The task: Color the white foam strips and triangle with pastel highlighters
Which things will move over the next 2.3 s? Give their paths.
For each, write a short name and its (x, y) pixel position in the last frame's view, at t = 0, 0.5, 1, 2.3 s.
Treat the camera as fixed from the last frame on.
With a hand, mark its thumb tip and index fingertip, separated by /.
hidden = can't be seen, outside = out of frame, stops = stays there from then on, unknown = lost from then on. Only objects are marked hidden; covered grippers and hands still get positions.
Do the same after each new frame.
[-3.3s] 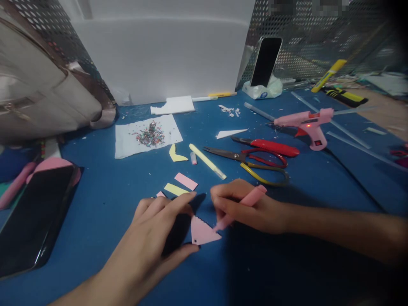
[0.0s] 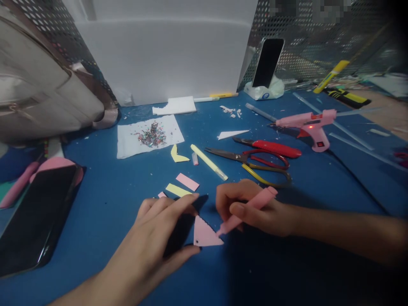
pink highlighter: (247, 211) (246, 208) (244, 209) (234, 216)
right hand: (225, 211)/(230, 223) (217, 206)/(224, 220) (217, 208)/(222, 219) (213, 228)/(217, 224)

